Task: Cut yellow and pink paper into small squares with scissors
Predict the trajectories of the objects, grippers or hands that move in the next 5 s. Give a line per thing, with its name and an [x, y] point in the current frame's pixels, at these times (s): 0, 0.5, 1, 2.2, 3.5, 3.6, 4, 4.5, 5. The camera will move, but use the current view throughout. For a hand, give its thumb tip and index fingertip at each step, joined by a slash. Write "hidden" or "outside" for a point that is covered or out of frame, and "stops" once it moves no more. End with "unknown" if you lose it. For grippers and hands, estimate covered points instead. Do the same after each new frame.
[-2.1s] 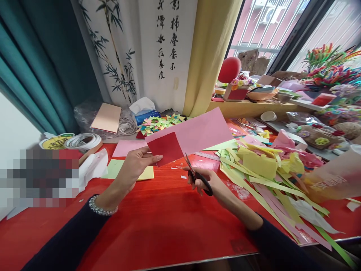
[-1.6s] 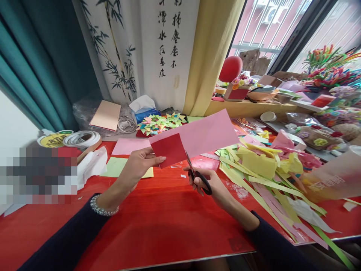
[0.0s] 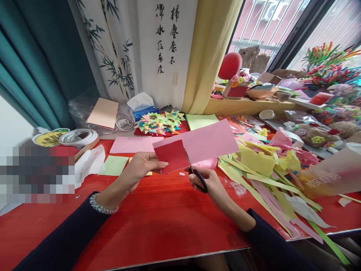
black-handled scissors: [194, 173] [195, 171] [195, 171] [196, 171] [197, 173] [197, 173] [198, 171] [198, 173] [225, 194]
red square paper template: [172, 157] [174, 159] [174, 160] [177, 166] [178, 167] [178, 168] [181, 172] [179, 172] [170, 178]
stack of pink paper sheets: [204, 142] [197, 146] [192, 151] [198, 150] [204, 150] [204, 150] [205, 153] [212, 162] [212, 162]
left hand: [169, 164]/[169, 162] [173, 166]/[170, 169] [172, 169]/[173, 167] [175, 174]/[177, 169] [177, 175]/[179, 169] [177, 174]/[178, 169] [178, 180]/[181, 173] [175, 178]/[176, 176] [161, 180]/[166, 174]
right hand: [187, 174]/[185, 173] [189, 172]/[194, 184] [188, 170]/[193, 182] [191, 167]/[191, 174] [187, 173]/[191, 167] [187, 173]/[191, 167] [189, 168]/[190, 171] [189, 172]/[192, 174] [207, 197]/[207, 191]

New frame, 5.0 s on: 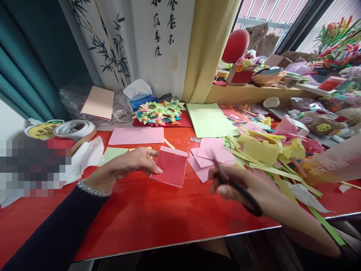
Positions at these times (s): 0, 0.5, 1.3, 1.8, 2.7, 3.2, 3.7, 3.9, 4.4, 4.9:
black-handled scissors: [228, 183] [189, 158] [203, 141] [199, 162] [194, 160] stops
red square paper template: [170, 168] [169, 179] [172, 143] [154, 130] [164, 139] [166, 141] [167, 142] [168, 143] [171, 146] [172, 148]
small pink paper squares: [174, 152] [175, 161] [188, 136] [170, 121] [179, 132] [180, 133] [181, 134] [182, 135] [183, 138] [184, 140]
left hand: [162, 171]/[166, 164] [161, 179]/[160, 175] [179, 156]/[176, 162] [163, 142]/[163, 146] [170, 150]/[171, 155] [173, 153]/[173, 162] [174, 153]/[173, 163] [174, 154]/[173, 164] [176, 157]/[174, 166] [177, 159]/[174, 168]
right hand: [210, 186]/[209, 181] [180, 173]/[184, 162] [188, 148]/[196, 140] [188, 170]/[185, 163] [182, 162]/[181, 165] [181, 162]/[184, 171] [181, 160]/[188, 171] [182, 158]/[188, 171] [181, 159]/[188, 143] [182, 160]/[189, 141]

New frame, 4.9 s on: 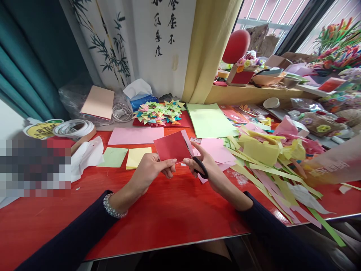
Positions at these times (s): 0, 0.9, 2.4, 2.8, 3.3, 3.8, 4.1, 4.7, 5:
black-handled scissors: [195, 160] [196, 159] [192, 196] [189, 194] [189, 193] [188, 196] stops
red square paper template: [173, 148] [176, 153] [135, 123] [139, 127] [143, 129] [159, 139] [170, 147] [184, 143] [207, 131]
small pink paper squares: [185, 140] [188, 143] hidden hidden hidden hidden hidden [159, 147] [163, 154]
left hand: [178, 160]/[175, 169] [179, 164]/[176, 175] [144, 134]/[141, 137] [147, 137]/[146, 140] [150, 139]/[148, 145] [163, 151]/[159, 158] [173, 160]/[168, 168] [158, 144]/[151, 151] [159, 151]/[154, 154]
right hand: [183, 160]/[189, 141] [185, 156]/[190, 142] [193, 187]/[191, 185] [197, 189]/[173, 168] [203, 191]/[183, 172] [185, 198]/[188, 183] [178, 148]/[184, 152] [191, 145]/[194, 151] [213, 136]/[212, 138]

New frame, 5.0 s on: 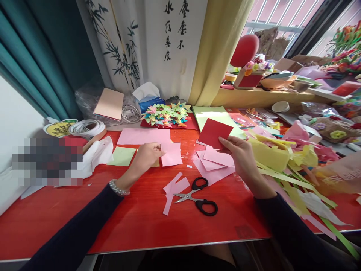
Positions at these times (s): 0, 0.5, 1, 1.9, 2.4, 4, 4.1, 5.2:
red square paper template: [215, 134] [213, 136] [215, 135] [212, 140] [211, 140] hidden hidden [154, 199]
small pink paper squares: [171, 154] [175, 156] [182, 157] stops
narrow pink paper strips: [174, 188] [174, 188] [174, 188] [174, 188] hidden [315, 127] hidden hidden
small pale yellow paper strip: [177, 145] [177, 145] [177, 140] [200, 181] hidden hidden hidden hidden
left hand: [166, 151]/[162, 154] [166, 155]/[164, 155] [176, 142]/[177, 141] [180, 167]/[179, 173] unknown

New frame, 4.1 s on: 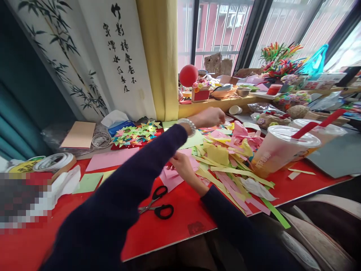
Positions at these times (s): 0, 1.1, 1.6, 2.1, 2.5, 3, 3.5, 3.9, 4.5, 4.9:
stack of pink paper sheets: [176, 173] [176, 173] [178, 166] [176, 169] [175, 165] [163, 143] [163, 153] stops
left hand: [219, 123]/[224, 124] [144, 181]/[143, 176] [165, 165]/[171, 167] [157, 170]/[165, 175] [157, 164]/[164, 163] [150, 150]/[152, 146] [152, 155]/[152, 153] [151, 156]/[151, 157] stops
right hand: [166, 155]/[169, 161] [194, 174]/[184, 160] [193, 162]/[193, 169] [186, 162]/[191, 165] [184, 159]/[192, 160] [173, 146]/[174, 144] [174, 150]/[174, 145] [175, 152]/[176, 146] [175, 154]/[173, 152] [174, 154]/[173, 153]

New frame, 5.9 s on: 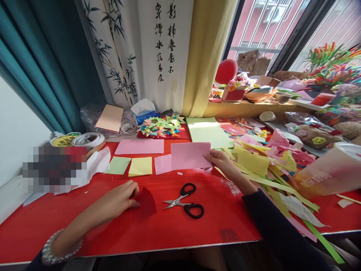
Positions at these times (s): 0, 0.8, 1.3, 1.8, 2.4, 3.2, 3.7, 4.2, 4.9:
red square paper template: [143, 205] [177, 159] [188, 158] [188, 159] [189, 157] [191, 151] [191, 152] [192, 152] [180, 146]
stack of pink paper sheets: [191, 156] [194, 156] [202, 156] [203, 157] [206, 154] [210, 145] [210, 146] [210, 146] [196, 138]
left hand: [139, 198]/[134, 197] [174, 155]/[169, 161] [184, 158]/[182, 159] [185, 158]/[182, 159] [185, 158]/[181, 160] [187, 152]/[185, 153] [187, 153]/[185, 154] [193, 159]/[190, 161] [182, 151]/[180, 152]
right hand: [204, 155]/[199, 154] [203, 156]/[197, 155] [210, 158]/[209, 161] [210, 159]/[212, 164] [216, 155]/[212, 158] [201, 158]/[198, 167] [198, 160]/[194, 165] [198, 160]/[194, 163] [190, 182]/[186, 176]

